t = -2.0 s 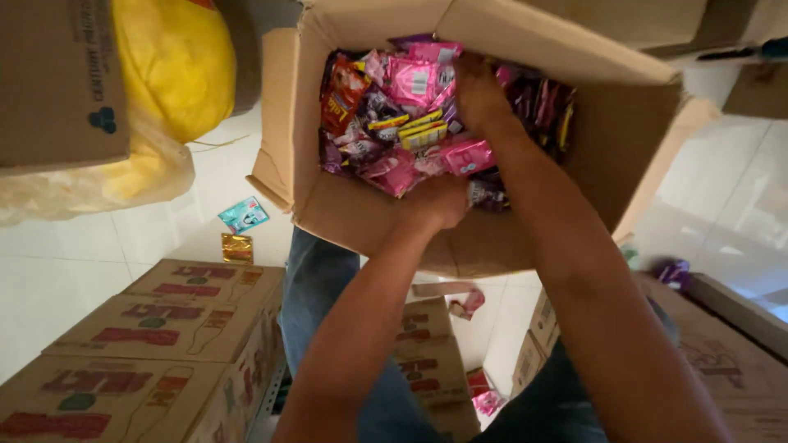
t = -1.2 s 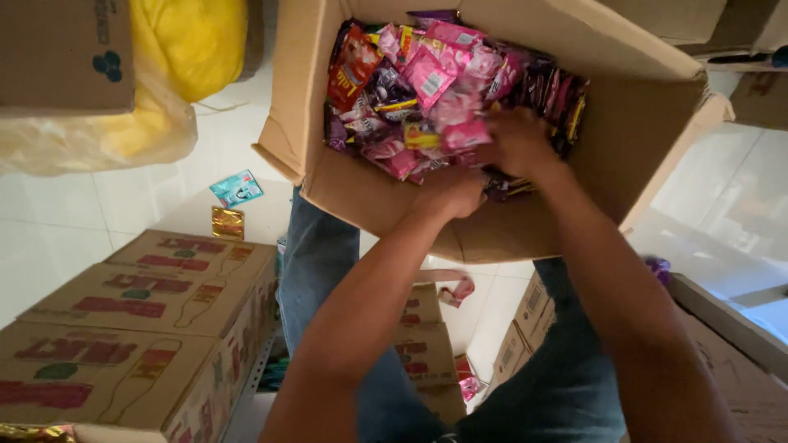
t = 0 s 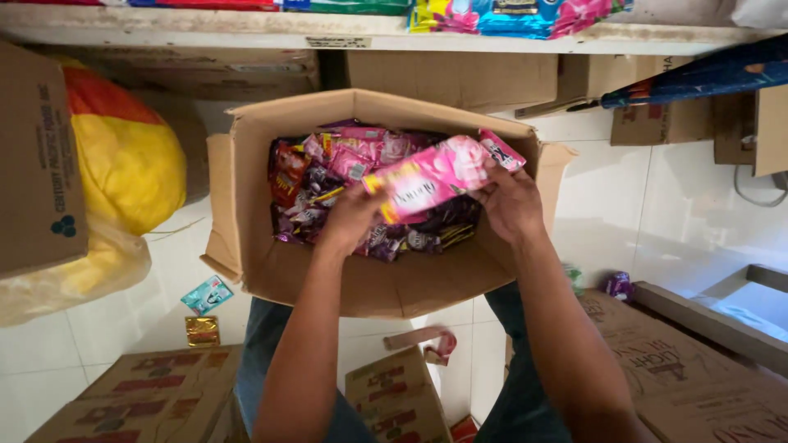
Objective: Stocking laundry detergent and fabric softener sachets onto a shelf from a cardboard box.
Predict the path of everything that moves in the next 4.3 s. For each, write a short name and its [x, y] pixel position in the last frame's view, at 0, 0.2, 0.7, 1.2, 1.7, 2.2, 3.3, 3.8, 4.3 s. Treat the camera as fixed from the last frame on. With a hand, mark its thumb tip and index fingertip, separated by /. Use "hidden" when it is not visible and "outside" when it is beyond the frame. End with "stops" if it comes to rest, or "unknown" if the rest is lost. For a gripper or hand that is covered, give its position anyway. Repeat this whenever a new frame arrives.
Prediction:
long pink Downy sachet pack: [437, 175] [428, 167] [420, 172] outside outside outside [503, 3] stops
left hand: [395, 196]/[402, 190] [375, 175]/[381, 174] [367, 179]/[358, 172] [470, 16]/outside outside [455, 4]/outside [410, 220]/[401, 207] [399, 215]/[394, 217] [393, 216]/[394, 215]
right hand: [491, 161]/[487, 151] [491, 158]/[483, 154] [488, 172]/[481, 175] [650, 15]/outside [597, 12]/outside [569, 44]/outside outside [503, 46]/[511, 23] [415, 204]/[411, 203]

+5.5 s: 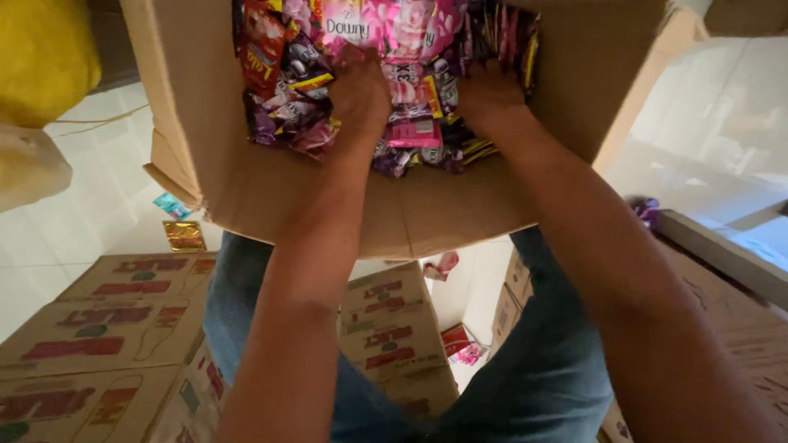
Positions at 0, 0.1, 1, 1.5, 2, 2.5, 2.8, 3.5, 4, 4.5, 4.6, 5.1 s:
open cardboard box: [400, 92] [400, 92] [400, 92] [400, 92] [400, 92] [400, 92] [400, 92] [400, 92] [389, 110] [401, 70] [397, 86] [405, 123]
purple Downy sachet with yellow top: hidden hidden [417, 48] [440, 136] [475, 90] hidden hidden hidden hidden hidden hidden hidden
left hand: [377, 74]/[367, 53] [380, 65]/[364, 50] [427, 38]/[437, 43] [439, 109]/[438, 111] [473, 77]/[461, 47] unknown
right hand: [470, 103]/[472, 88] [468, 108]/[466, 94] [435, 95]/[433, 80] [457, 130]/[458, 135] [509, 59]/[492, 68] unknown

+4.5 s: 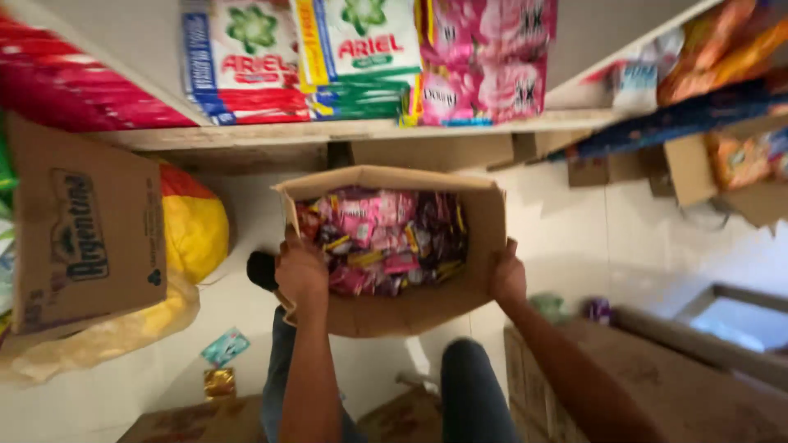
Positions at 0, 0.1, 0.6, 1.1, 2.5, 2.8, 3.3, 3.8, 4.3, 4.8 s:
open cardboard box: [394, 250] [393, 256] [402, 273] [420, 263] [416, 245] [429, 231] [414, 246] stops
left hand: [308, 240]/[290, 229] [307, 242]/[291, 235] [313, 237]/[305, 244] [306, 224]/[296, 231] [284, 249]/[275, 253] [302, 241]/[283, 227] [382, 250]/[380, 248] [396, 273]/[395, 269] [395, 265]/[392, 255] [409, 243]/[404, 242]
right hand: [499, 256]/[500, 253] [496, 260]/[508, 248] [499, 276]/[507, 263] [485, 272]/[494, 259] [488, 259]/[496, 244] [487, 249]/[499, 235] [406, 258]/[406, 254] [415, 269]/[415, 265] [412, 262]/[416, 260] [423, 243]/[422, 235]

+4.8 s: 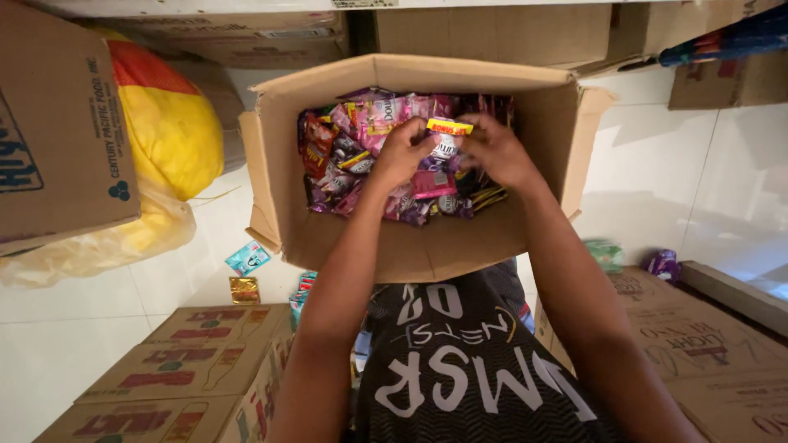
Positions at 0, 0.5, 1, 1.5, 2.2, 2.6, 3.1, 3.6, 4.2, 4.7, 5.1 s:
purple Downy sachet with yellow top: [446, 144] outside outside outside outside outside stops
left hand: [442, 138]/[435, 137] [488, 4]/outside outside outside outside outside outside [421, 95]/[421, 90] [423, 134]/[423, 133] [423, 145]/[420, 142] [420, 135]/[422, 134]
right hand: [460, 139]/[459, 129] [527, 10]/[521, 19] outside outside outside [490, 128]/[482, 126] [479, 131]/[472, 131] [461, 101]/[459, 102] [450, 147]/[455, 147] [446, 147]/[447, 139] [446, 149]/[450, 133]

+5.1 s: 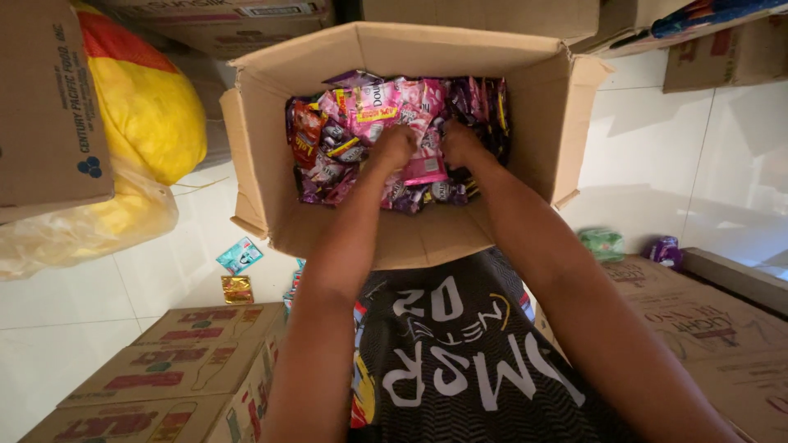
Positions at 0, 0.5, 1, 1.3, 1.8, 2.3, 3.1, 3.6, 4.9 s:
open cardboard box: [404, 146] [404, 146] [404, 146] [404, 146] [404, 146] [404, 146] [404, 146] [404, 146] [371, 180]
purple Downy sachet with yellow top: hidden hidden hidden [435, 137] [439, 95] outside outside outside hidden
left hand: [412, 142]/[414, 140] [415, 153]/[415, 151] [416, 148]/[417, 146] [426, 135]/[417, 162] [427, 89]/[426, 75] outside outside outside [361, 183]/[353, 182]
right hand: [440, 155]/[443, 138] [431, 148]/[432, 151] [446, 164]/[449, 164] [450, 134]/[447, 132] [457, 91]/[449, 79] outside outside outside [443, 199]/[450, 195]

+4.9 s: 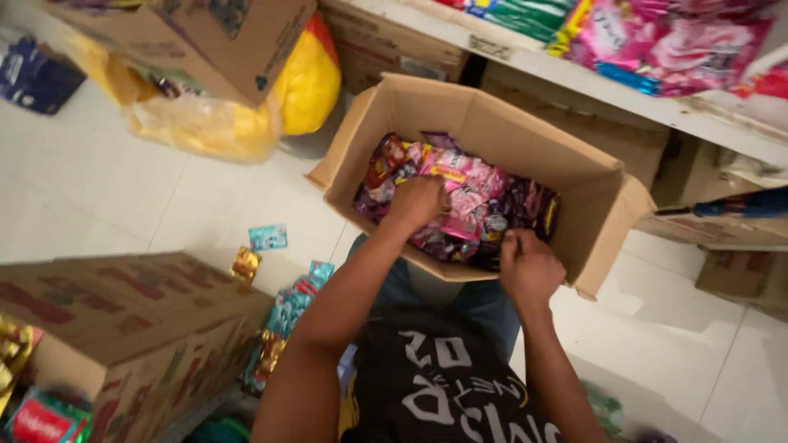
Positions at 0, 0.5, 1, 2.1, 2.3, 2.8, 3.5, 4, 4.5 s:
open cardboard box: [468, 187] [500, 196] stops
purple Downy sachet with yellow top: hidden hidden hidden hidden hidden [510, 207] [529, 183] [661, 66] outside
left hand: [445, 201]/[437, 199] [505, 185]/[501, 184] [493, 207]/[487, 207] [501, 199]/[499, 197] [505, 200]/[501, 199] [507, 184]/[506, 187] [515, 187]/[527, 179] [643, 72]/[642, 25] outside
right hand: [510, 234]/[514, 237] [524, 237]/[526, 239] [502, 212]/[506, 220] [494, 230]/[495, 225] [533, 203]/[537, 198] [528, 194]/[526, 196] [539, 202]/[538, 202] [680, 88]/[683, 82] outside

